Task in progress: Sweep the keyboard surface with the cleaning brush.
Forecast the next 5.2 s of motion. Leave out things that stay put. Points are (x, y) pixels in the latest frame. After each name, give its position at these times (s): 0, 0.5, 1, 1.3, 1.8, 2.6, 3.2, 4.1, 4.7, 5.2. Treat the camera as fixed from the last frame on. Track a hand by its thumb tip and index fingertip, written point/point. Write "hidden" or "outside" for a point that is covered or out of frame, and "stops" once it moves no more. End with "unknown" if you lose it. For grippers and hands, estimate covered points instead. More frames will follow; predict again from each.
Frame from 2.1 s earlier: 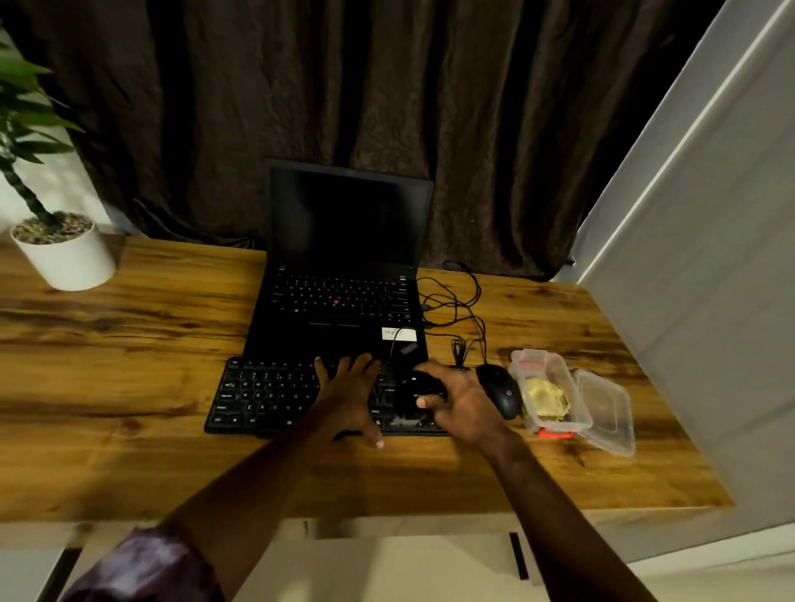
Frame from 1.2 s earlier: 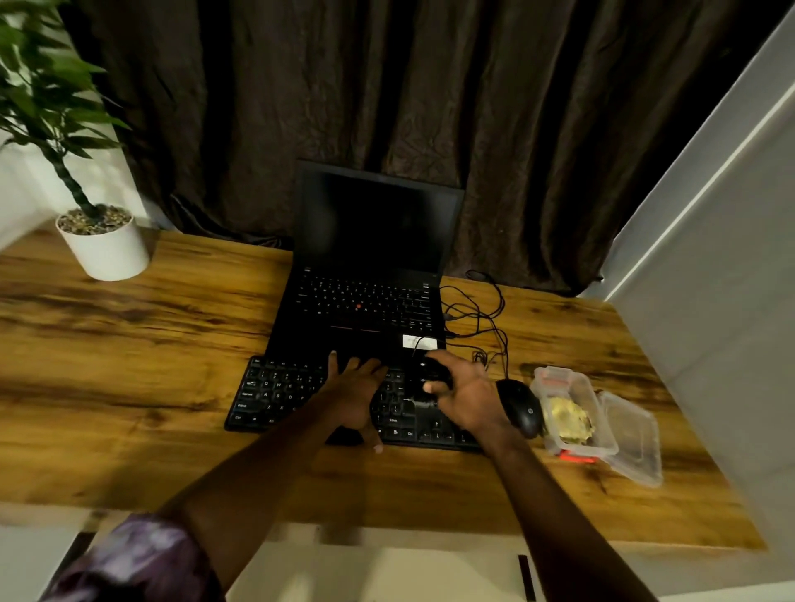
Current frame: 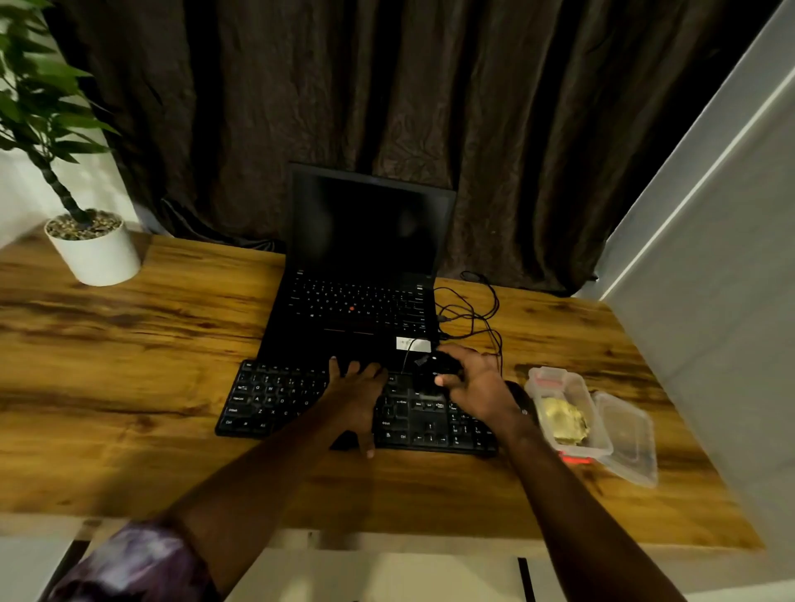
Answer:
black cleaning brush: (436, 371) (446, 373) (457, 378) (429, 379) (425, 383) (461, 372) (477, 366) (495, 366) (502, 368) (497, 375)
left hand: (372, 454)/(384, 367) (373, 455)/(383, 366) (372, 455)/(382, 365) (373, 456)/(383, 364) (374, 454)/(383, 365) (373, 454)/(383, 366) (398, 463)/(398, 369) stops
right hand: (442, 381)/(433, 351) (444, 384)/(437, 347) (466, 385)/(459, 356) (428, 385)/(422, 346) (427, 387)/(421, 354) (469, 382)/(464, 353) (483, 374)/(476, 344) (501, 376)/(491, 349) (507, 378)/(499, 352) (509, 385)/(496, 359)

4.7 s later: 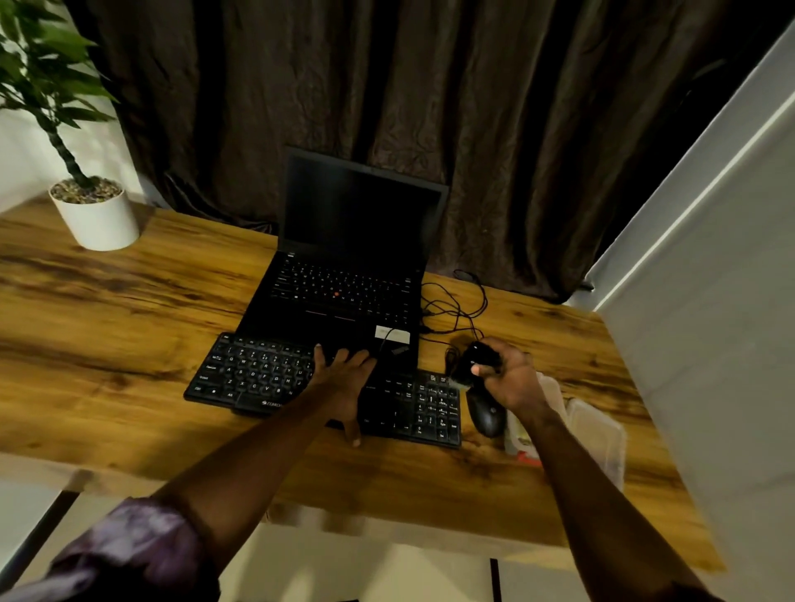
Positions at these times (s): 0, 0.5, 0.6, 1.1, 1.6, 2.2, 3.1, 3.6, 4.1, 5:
black cleaning brush: (473, 364) (468, 371) (470, 371) (467, 371) (442, 366) (442, 368) (460, 371) (453, 374) (434, 373) (466, 380)
right hand: (477, 375)/(473, 348) (479, 382)/(469, 355) (480, 382)/(470, 356) (474, 383)/(466, 356) (446, 377)/(440, 347) (448, 379)/(443, 353) (463, 381)/(455, 351) (465, 387)/(455, 360) (435, 382)/(428, 352) (473, 391)/(466, 360)

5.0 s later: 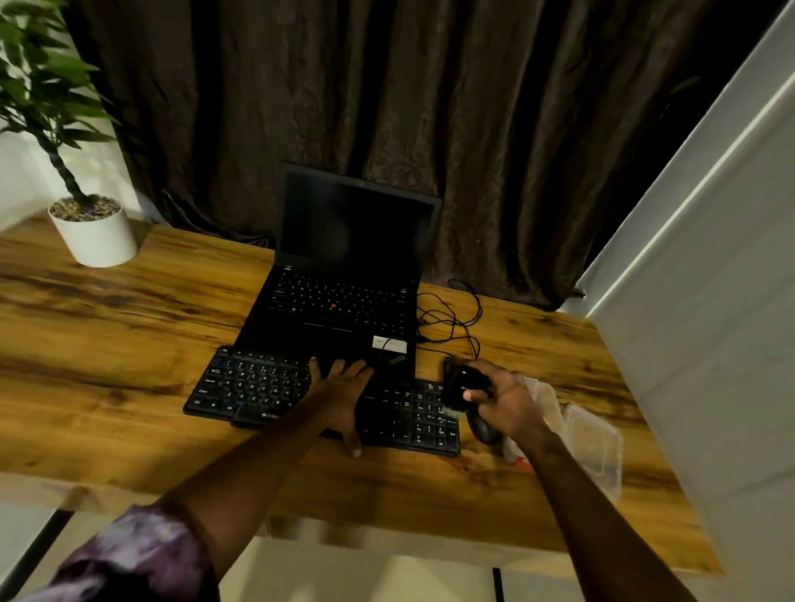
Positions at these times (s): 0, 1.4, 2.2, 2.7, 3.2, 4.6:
black cleaning brush: (463, 387) (447, 388) (429, 387) (430, 391) (457, 395) (429, 397)
right hand: (471, 399)/(463, 368) (450, 399)/(442, 367) (428, 398)/(422, 367) (435, 398)/(424, 370) (463, 407)/(451, 375) (430, 406)/(423, 371)

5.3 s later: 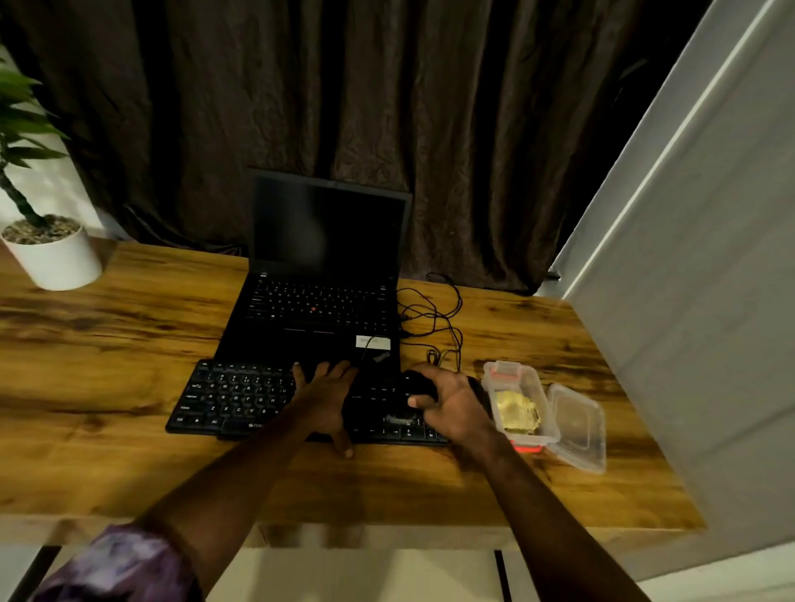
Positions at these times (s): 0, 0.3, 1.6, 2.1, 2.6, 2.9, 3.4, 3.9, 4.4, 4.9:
black cleaning brush: (409, 397) (459, 397) (459, 404) (454, 408) (443, 411) (448, 403) (362, 379) (258, 370) (371, 387) (356, 377)
left hand: (349, 456)/(356, 366) (349, 456)/(353, 365) (349, 456)/(353, 364) (349, 456)/(352, 365) (350, 457)/(354, 365) (345, 454)/(344, 361) (214, 449)/(223, 349) (177, 449)/(201, 349) (201, 441)/(209, 347) (334, 395)/(339, 373)
right hand: (412, 402)/(402, 372) (474, 405)/(457, 380) (459, 417)/(454, 383) (455, 421)/(448, 381) (440, 417)/(436, 381) (438, 411)/(443, 383) (361, 389)/(376, 374) (264, 369)/(283, 358) (383, 383)/(396, 378) (357, 395)/(365, 392)

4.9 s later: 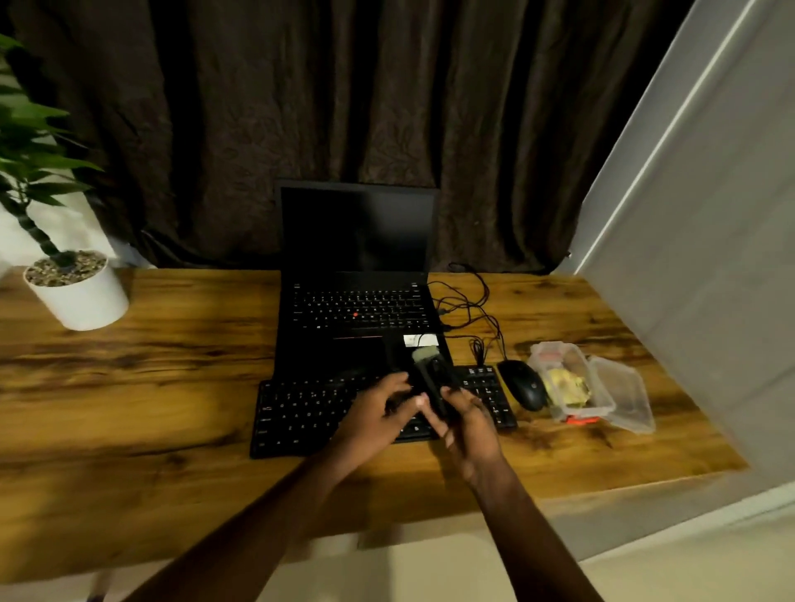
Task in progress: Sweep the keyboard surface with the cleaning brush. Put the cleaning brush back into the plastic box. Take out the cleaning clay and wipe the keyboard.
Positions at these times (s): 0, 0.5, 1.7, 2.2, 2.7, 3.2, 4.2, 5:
black cleaning brush: (436, 379) (460, 380) (522, 417) (546, 443) stops
yellow cleaning cloth: (566, 387) (566, 387) (566, 387) (566, 387) (566, 387) (546, 374) (497, 344) (324, 350)
left hand: (419, 399)/(412, 376) (446, 374)/(448, 363) (503, 434)/(496, 394) (528, 460)/(532, 412) (550, 475)/(558, 417) (553, 441)/(566, 392) (494, 330)/(490, 331) (292, 355)/(285, 342)
right hand: (438, 396)/(436, 391) (469, 360)/(446, 364) (522, 417)/(529, 401) (564, 429)/(547, 428) (595, 395)/(589, 391) (554, 396)/(550, 375) (498, 334)/(501, 321) (319, 345)/(313, 344)

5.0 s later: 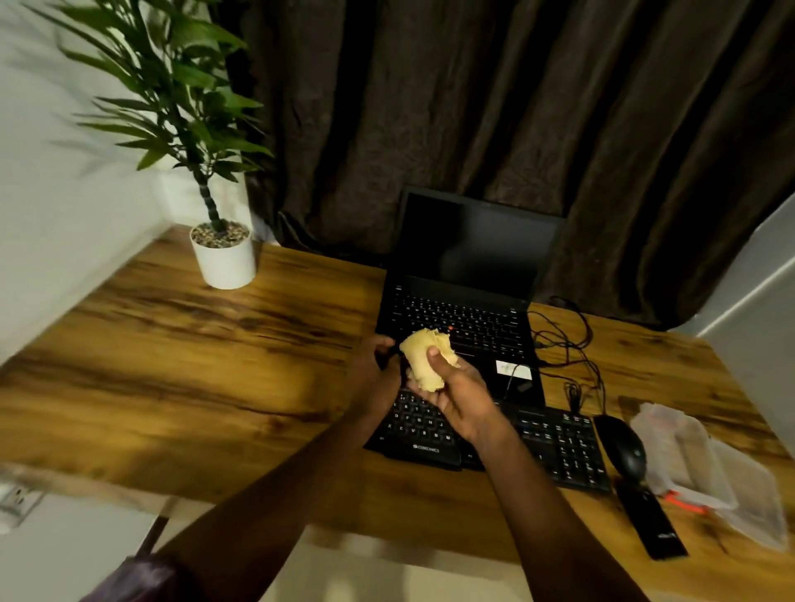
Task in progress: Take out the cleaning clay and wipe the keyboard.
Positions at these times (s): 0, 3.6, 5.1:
yellow cleaning cloth: (427, 357) (416, 379) (415, 377)
left hand: (398, 355)/(394, 342) (350, 451)/(367, 365) (350, 456)/(363, 364)
right hand: (428, 352)/(419, 350) (435, 392)/(410, 385) (429, 395)/(407, 384)

